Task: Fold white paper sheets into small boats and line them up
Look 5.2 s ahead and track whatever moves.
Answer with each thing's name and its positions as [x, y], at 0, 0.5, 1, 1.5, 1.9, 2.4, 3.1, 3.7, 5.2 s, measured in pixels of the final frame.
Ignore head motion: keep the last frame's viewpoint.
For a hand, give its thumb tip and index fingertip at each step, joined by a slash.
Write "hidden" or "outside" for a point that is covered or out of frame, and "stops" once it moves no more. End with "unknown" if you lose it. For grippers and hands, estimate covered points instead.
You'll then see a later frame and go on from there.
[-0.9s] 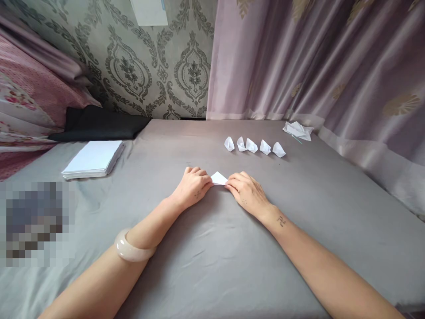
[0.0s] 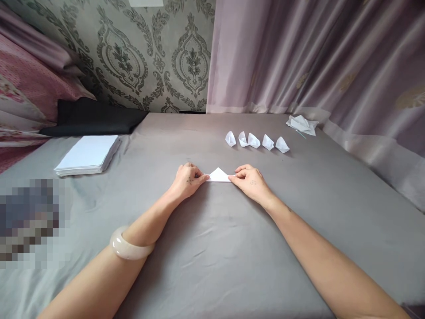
folded white paper: [218, 175] [218, 176] [222, 176] [218, 176] [218, 177] [226, 175] [230, 181] [230, 180] [232, 192]
left hand: [208, 176]/[203, 181] [208, 177]/[202, 183] [213, 181]/[219, 184] [206, 192]/[214, 186] [210, 188]/[204, 189] [221, 177]/[219, 180] [230, 176]/[224, 174] [230, 173]/[227, 172] [231, 175]/[232, 175]
right hand: [230, 177]/[234, 185] [229, 178]/[235, 186] [235, 177]/[229, 177] [222, 193]/[218, 180] [231, 186]/[231, 187] [230, 183]/[225, 177] [235, 176]/[241, 167] [235, 176]/[232, 170] [231, 177]/[233, 178]

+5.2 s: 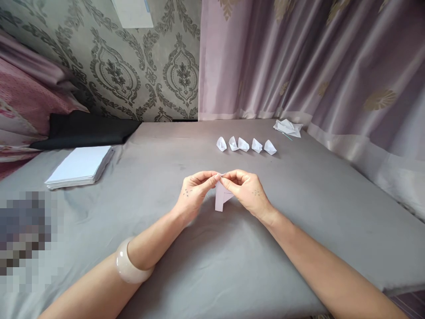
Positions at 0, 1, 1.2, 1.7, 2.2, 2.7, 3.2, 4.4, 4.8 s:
folded white paper: [222, 193] [225, 198] [219, 198] [222, 200] [217, 198] [233, 194] [217, 164] [222, 175] [221, 176]
left hand: [219, 177]/[221, 178] [218, 178]/[218, 182] [217, 177]/[216, 182] [216, 179]/[216, 184] [220, 176]/[218, 182] [220, 183]/[227, 178] [221, 179]/[217, 188] [222, 178]/[221, 175] [225, 181]/[225, 176]
right hand: [220, 179]/[222, 180] [222, 181]/[220, 181] [223, 181]/[217, 182] [223, 184]/[218, 187] [220, 178]/[215, 185] [225, 178]/[228, 188] [225, 170]/[220, 178] [227, 176]/[221, 171] [228, 175]/[220, 171]

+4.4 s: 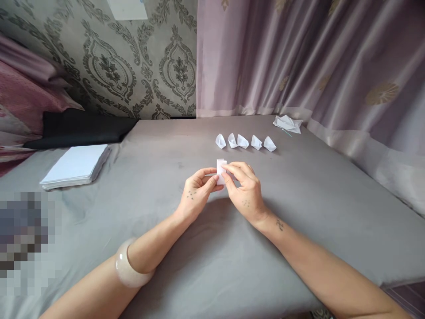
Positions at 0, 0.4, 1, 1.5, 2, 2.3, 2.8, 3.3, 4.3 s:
folded white paper: [221, 173] [220, 174] [221, 181] [221, 184] [220, 181] [221, 188] [222, 194] [220, 197] [220, 197]
left hand: [221, 176]/[220, 173] [224, 179]/[223, 174] [220, 176]/[219, 173] [221, 176]/[221, 174] [212, 169]/[213, 169] [217, 173]/[218, 173] [218, 175]/[217, 179] [215, 178]/[216, 182] [218, 173]/[215, 179]
right hand: [226, 174]/[220, 169] [226, 173]/[219, 169] [225, 174]/[221, 180] [223, 174]/[221, 180] [214, 182]/[220, 191] [217, 177]/[218, 173] [220, 175]/[218, 177] [223, 181]/[216, 185] [217, 178]/[212, 183]

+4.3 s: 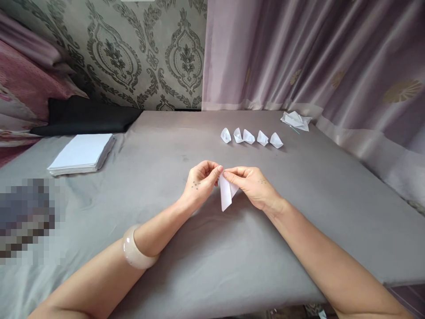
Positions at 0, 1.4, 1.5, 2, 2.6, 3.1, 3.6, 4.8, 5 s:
folded white paper: [226, 191] [231, 179] [231, 179] [221, 172] [220, 168] [227, 174] [226, 176] [214, 173] [215, 172]
left hand: [225, 167]/[221, 173] [231, 173]/[232, 172] [232, 177]/[231, 173] [216, 173]/[215, 172] [215, 172]/[216, 173] [218, 178]/[223, 180] [224, 178]/[230, 166] [216, 172]/[219, 165] [216, 172]/[220, 165]
right hand: [224, 172]/[218, 177] [232, 162]/[229, 166] [231, 163]/[226, 165] [222, 182]/[221, 161] [228, 170]/[224, 173] [230, 173]/[222, 167] [236, 173]/[227, 168] [228, 174]/[220, 170] [227, 173]/[223, 159]

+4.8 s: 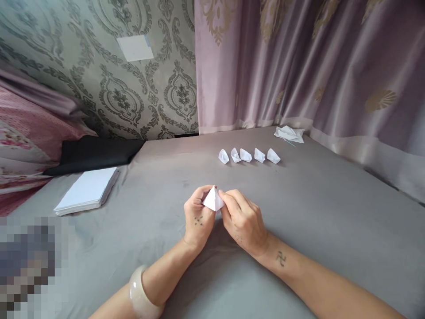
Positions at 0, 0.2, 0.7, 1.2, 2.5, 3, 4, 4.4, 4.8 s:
folded white paper: [213, 199] [214, 199] [219, 201] [223, 198] [221, 203] [222, 207] stops
left hand: [215, 198]/[217, 191] [216, 198]/[218, 190] [224, 199]/[227, 193] [223, 207]/[228, 186] [212, 190]/[212, 189] [214, 204]/[218, 203] [213, 211]/[216, 213] [213, 212]/[217, 212] [214, 213]/[220, 214]
right hand: [226, 200]/[219, 196] [226, 199]/[220, 185] [231, 198]/[216, 188] [239, 197]/[221, 189] [227, 198]/[223, 204] [231, 203]/[221, 202] [235, 208]/[227, 211] [232, 205]/[219, 201] [223, 209]/[218, 202]

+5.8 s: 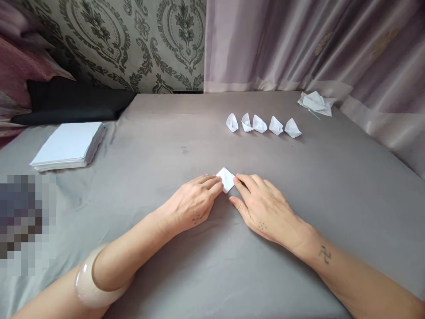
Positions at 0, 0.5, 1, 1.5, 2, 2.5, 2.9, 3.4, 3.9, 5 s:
left hand: [215, 195]/[224, 193] [225, 191]/[229, 180] [223, 192]/[223, 183] [218, 180]/[217, 184] [215, 176]/[213, 182] [215, 176]/[212, 181] [213, 183]/[223, 185] [222, 187]/[222, 185] [223, 172]/[223, 177] [213, 181]/[218, 183]
right hand: [232, 198]/[232, 182] [234, 188]/[230, 176] [234, 192]/[228, 184] [235, 182]/[230, 186] [233, 174]/[235, 183] [233, 174]/[238, 182] [235, 179]/[223, 176] [244, 186]/[234, 183] [239, 176]/[239, 187] [235, 184]/[227, 187]

